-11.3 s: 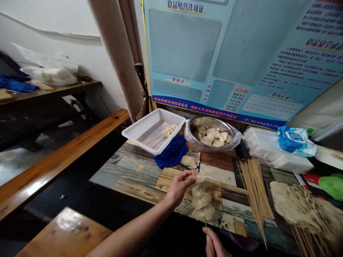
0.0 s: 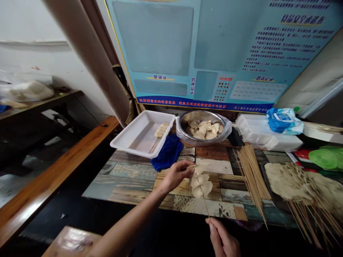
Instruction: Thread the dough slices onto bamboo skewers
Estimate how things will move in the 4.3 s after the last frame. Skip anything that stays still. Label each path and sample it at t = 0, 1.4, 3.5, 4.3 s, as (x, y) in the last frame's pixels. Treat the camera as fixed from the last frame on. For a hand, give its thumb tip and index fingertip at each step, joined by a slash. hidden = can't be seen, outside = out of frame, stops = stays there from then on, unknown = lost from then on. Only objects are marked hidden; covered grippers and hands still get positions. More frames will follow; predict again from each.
bamboo skewer with dough slices: (201, 186) (215, 196) (201, 191) hidden
dough slice: (197, 171) (214, 184) (198, 181) hidden
left hand: (196, 171)/(195, 166) (191, 172)/(193, 170) (194, 174)/(192, 167) (165, 168)/(170, 170)
right hand: (212, 228)/(206, 220) (225, 233)/(218, 223) (209, 228)/(203, 220) unknown

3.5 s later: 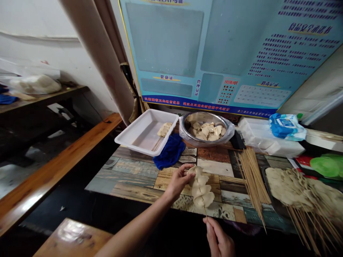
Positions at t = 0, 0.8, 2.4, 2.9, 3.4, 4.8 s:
bamboo skewer with dough slices: (201, 191) hidden (165, 129) stops
small bunch of bamboo skewers: hidden hidden hidden hidden (251, 175) (242, 151)
left hand: (196, 174)/(194, 167) (168, 167)/(172, 169) (162, 181)/(165, 174) stops

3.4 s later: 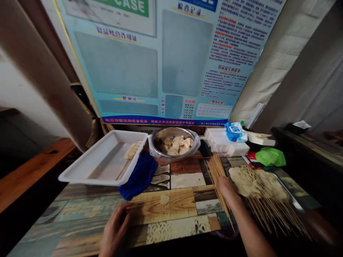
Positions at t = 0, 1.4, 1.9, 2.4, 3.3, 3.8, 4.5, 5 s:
small bunch of bamboo skewers: (219, 178) (210, 155) (211, 154) (211, 153) (215, 154) (213, 157) (203, 168) (205, 189)
handful of dough slices: hidden hidden hidden hidden (177, 128) (171, 172) (168, 184) (168, 184)
right hand: (216, 183)/(218, 182) (202, 162)/(198, 168) (205, 163)/(201, 169) (205, 162)/(202, 170) (207, 163)/(203, 169) (206, 163)/(202, 167) (203, 178)/(202, 184) (208, 188)/(211, 187)

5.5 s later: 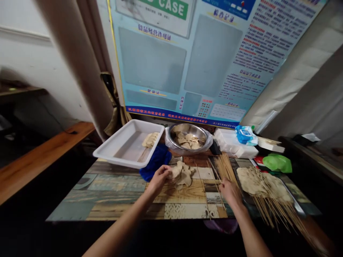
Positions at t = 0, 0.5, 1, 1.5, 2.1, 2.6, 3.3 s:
single bamboo skewer: (220, 191) (182, 192) (186, 192) (193, 195) (185, 195) (181, 195) (182, 194)
dough slice: (176, 171) (175, 172) (175, 172) (175, 173) (177, 176) (179, 176) (181, 177)
left hand: (172, 170)/(170, 170) (172, 171)/(173, 169) (172, 173)/(173, 171) (171, 173)/(170, 173) (174, 174)/(173, 174) (175, 175)/(175, 174) (178, 177)/(177, 176)
right hand: (221, 182)/(222, 184) (191, 215)/(184, 215) (196, 215)/(190, 215) (203, 213)/(199, 213) (190, 210)/(185, 206) (189, 211)/(182, 208) (189, 211)/(183, 206)

